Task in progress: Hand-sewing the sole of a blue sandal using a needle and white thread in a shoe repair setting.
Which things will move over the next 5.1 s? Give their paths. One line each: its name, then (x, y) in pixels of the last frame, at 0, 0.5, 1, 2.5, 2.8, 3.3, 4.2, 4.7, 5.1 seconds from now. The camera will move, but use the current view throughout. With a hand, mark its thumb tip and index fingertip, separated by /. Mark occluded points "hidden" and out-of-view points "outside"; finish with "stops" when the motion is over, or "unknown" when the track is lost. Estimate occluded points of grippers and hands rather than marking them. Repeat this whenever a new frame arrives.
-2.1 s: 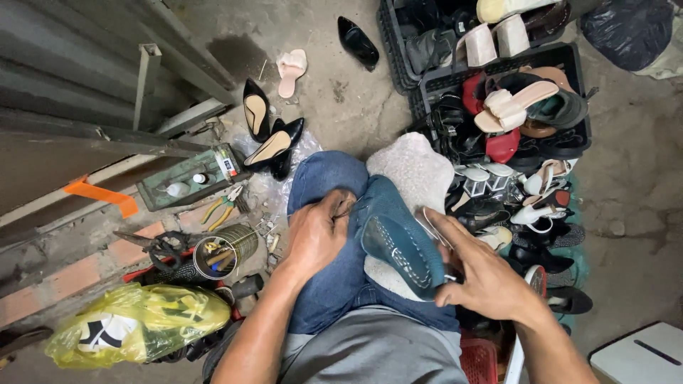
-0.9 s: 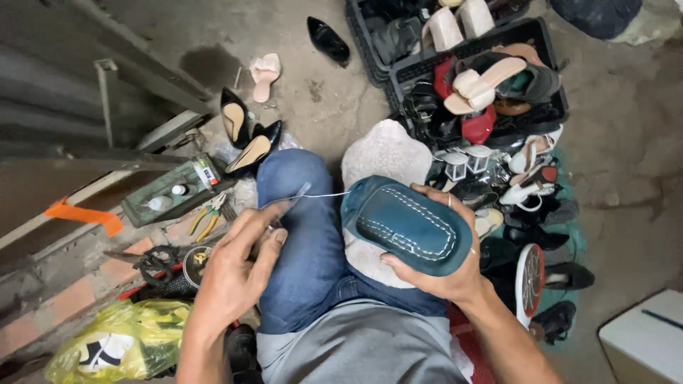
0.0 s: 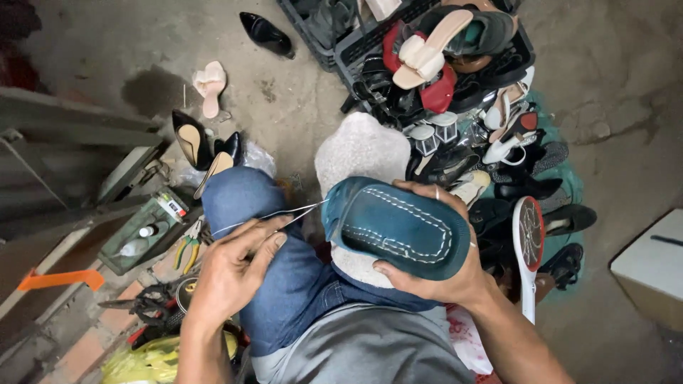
blue sandal: (395, 227) (403, 237) (400, 234) (375, 274) (358, 301) (355, 295) (359, 281) stops
wooden-handled sewing awl needle: (286, 222) (308, 226) (312, 234) (291, 303) (287, 293) hidden hidden hidden hidden
white thread: (280, 213) (249, 244) (250, 258) (373, 234) (379, 233) (364, 239) (351, 260) (347, 253) (353, 258)
left hand: (282, 243)/(289, 221) (315, 240)/(322, 226) (315, 243)/(322, 229) (318, 289)/(316, 275) (309, 288)/(312, 273) (308, 289)/(314, 275) (314, 283)/(315, 279) (316, 282)/(317, 275) (314, 279)/(313, 273)
right hand: (383, 267)/(422, 190) (399, 281)/(417, 197) (399, 278)/(412, 190) (406, 297)/(359, 259) (400, 320)/(367, 314) (389, 224)/(385, 203) (367, 265)/(366, 259) (373, 262)/(355, 250) (370, 266)/(356, 256)

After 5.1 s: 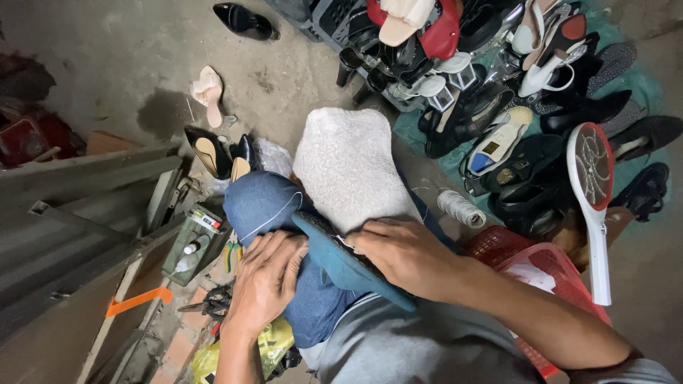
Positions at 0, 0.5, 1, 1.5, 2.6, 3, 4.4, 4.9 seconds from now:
blue sandal: (347, 262) (351, 258) (352, 238) (341, 219) (338, 226) (334, 227) stops
wooden-handled sewing awl needle: hidden (298, 249) (236, 220) (238, 216) (295, 215) (272, 215) (187, 236) (274, 222)
white thread: (344, 241) (284, 204) (287, 219) (309, 184) (292, 176) (301, 191) (292, 190) (301, 190)
left hand: (304, 253)/(304, 246) (320, 264)/(299, 252) (264, 223)/(234, 222) (270, 226)/(262, 219) (302, 194)/(299, 182) (292, 217)/(291, 209) (196, 231)/(180, 217) (278, 208)/(291, 201)
right hand: (361, 253)/(348, 240) (366, 263)/(347, 247) (363, 245)/(352, 223) (353, 249)/(364, 201) (363, 262)/(349, 207) (359, 262)/(342, 209) (371, 248)/(369, 207) (425, 233)/(407, 228)

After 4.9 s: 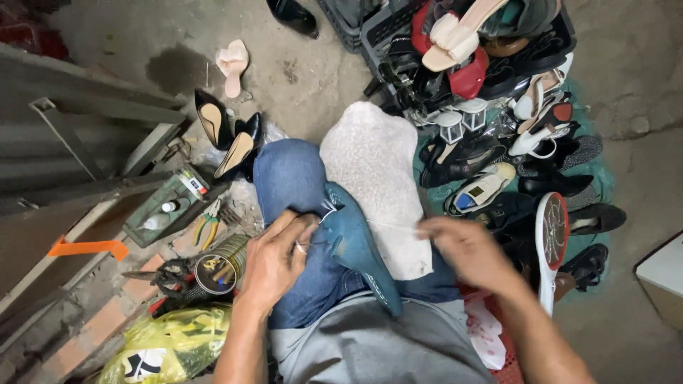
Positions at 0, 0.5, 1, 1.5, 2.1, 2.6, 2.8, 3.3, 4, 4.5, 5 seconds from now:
blue sandal: (356, 245) (355, 254) (355, 249) (367, 214) (335, 230) (350, 226) (355, 224) (357, 221) (364, 215) (366, 204) (344, 265)
wooden-handled sewing awl needle: (306, 244) (291, 250) (253, 236) (184, 291) hidden hidden hidden hidden hidden hidden (298, 267)
white thread: (326, 213) (323, 224) (300, 216) (286, 196) (268, 204) (269, 205) (271, 204) (265, 204) (228, 219) (280, 188) (398, 199)
left hand: (308, 231)/(320, 223) (313, 231)/(306, 248) (275, 231)/(260, 206) (197, 298)/(188, 288) (277, 250)/(279, 232) (284, 239)/(284, 221) (284, 227)/(280, 218) (296, 219)/(295, 203) (300, 211)/(307, 204) (308, 222)/(310, 196) (313, 261)/(307, 255)
right hand: (442, 237)/(424, 236) (444, 238)/(442, 248) (402, 312)/(396, 265) (411, 231)/(395, 205) (362, 324)/(359, 222) (343, 264)/(373, 208) (348, 266)/(380, 205) (349, 266)/(383, 203) (364, 254)/(392, 189) (372, 238)/(374, 199) (377, 283)/(354, 243)

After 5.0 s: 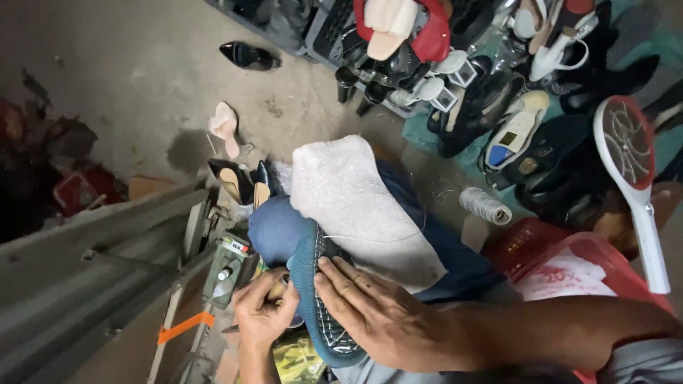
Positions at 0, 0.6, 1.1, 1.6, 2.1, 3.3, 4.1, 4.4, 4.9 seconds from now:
blue sandal: (318, 293) (305, 285) (292, 276) (302, 277) (303, 283) (299, 247) (316, 254) (336, 239) (331, 237)
wooden-handled sewing awl needle: (277, 288) (269, 280) (268, 273) (267, 267) (267, 260) (247, 277) (243, 290) (283, 293) (293, 292)
white thread: (368, 238) (368, 238) (320, 240) (317, 235) (312, 242) (263, 250) (212, 263) (220, 256) (223, 265)
left hand: (293, 281)/(287, 275) (285, 280)/(284, 257) (290, 259)/(280, 228) (292, 267)/(280, 235) (292, 273)/(273, 246) (264, 273)/(261, 260) (255, 284)/(253, 285) (297, 300)/(293, 290) (309, 305)/(316, 291)
right hand: (343, 320)/(318, 282) (347, 330)/(331, 294) (338, 265)/(339, 267) (328, 245)/(316, 225) (336, 250)/(322, 246) (291, 328)/(261, 292) (305, 321)/(309, 274) (367, 319)/(378, 255) (346, 297)/(318, 278)

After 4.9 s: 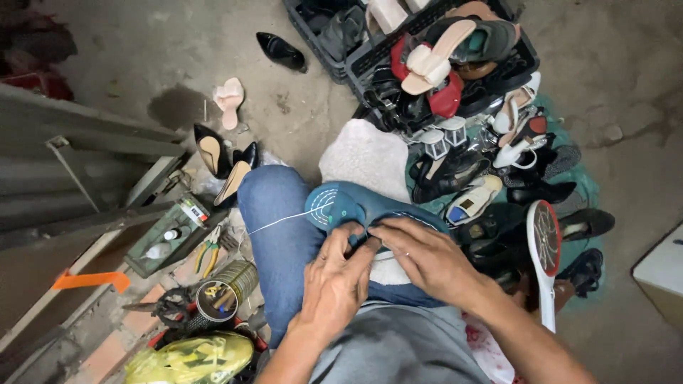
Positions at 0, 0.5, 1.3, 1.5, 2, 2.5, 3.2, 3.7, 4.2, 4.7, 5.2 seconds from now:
blue sandal: (371, 211) (372, 225) (368, 241) (356, 239) (348, 245) (349, 243) (340, 266) (350, 247) (378, 216) (349, 236) (330, 235)
wooden-handled sewing awl needle: (352, 243) (303, 243) (300, 276) (287, 274) (276, 277) (263, 281) (314, 357) (313, 305) (313, 257) (277, 277) (239, 278)
white thread: (288, 218) (320, 225) (275, 250) (279, 255) (272, 250) (299, 258) (405, 219) (250, 271) (338, 224) (299, 250) (276, 242)
left hand: (367, 256)/(376, 239) (323, 234)/(296, 199) (316, 266)/(324, 250) (309, 269)/(317, 250) (308, 276)/(318, 260) (284, 264)/(284, 249) (347, 356)/(349, 352) (87, 352)/(57, 351) (331, 254)/(324, 228) (266, 279)/(281, 298) (251, 261)/(260, 278)
right hand: (398, 251)/(376, 229) (387, 257)/(388, 252) (372, 258)/(384, 267) (361, 260)/(369, 276) (351, 267)/(357, 274) (365, 265)/(361, 255) (539, 220)/(501, 161) (386, 281)/(389, 218) (400, 250)/(403, 207) (379, 220)/(360, 191) (377, 203)/(369, 220)

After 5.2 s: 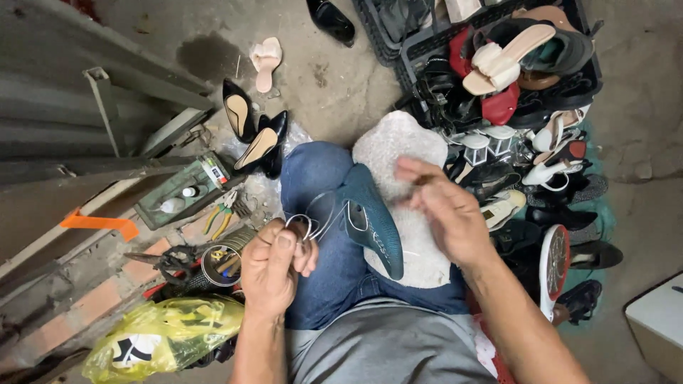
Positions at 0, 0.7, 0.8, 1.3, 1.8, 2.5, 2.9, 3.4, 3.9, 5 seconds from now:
blue sandal: (368, 220) (359, 219) (363, 217) (402, 219) (400, 223) (403, 222) (410, 218) (416, 219) (387, 241) (428, 201)
wooden-handled sewing awl needle: (267, 250) (222, 245) (220, 263) (310, 278) (353, 234) (363, 216) (366, 213) (370, 212) (340, 234) hidden
white thread: (315, 219) (299, 217) (306, 217) (322, 203) (320, 206) (317, 208) (320, 210) (310, 212) (447, 195) (434, 197)
left hand: (288, 234)/(294, 253) (243, 236)/(217, 227) (228, 261)/(217, 243) (309, 296)/(315, 273) (360, 250)/(365, 223) (354, 241)/(360, 223) (358, 237)/(364, 218) (366, 227)/(360, 216) (354, 235)/(354, 226) (384, 185)/(381, 184)
right hand: (424, 193)/(411, 210) (399, 269)/(407, 192) (367, 274)/(374, 203) (386, 260)/(431, 197) (385, 266)/(430, 206) (389, 266)/(433, 199) (399, 260)/(443, 190) (418, 248)/(438, 194) (425, 251)/(421, 218) (476, 229)/(490, 182)

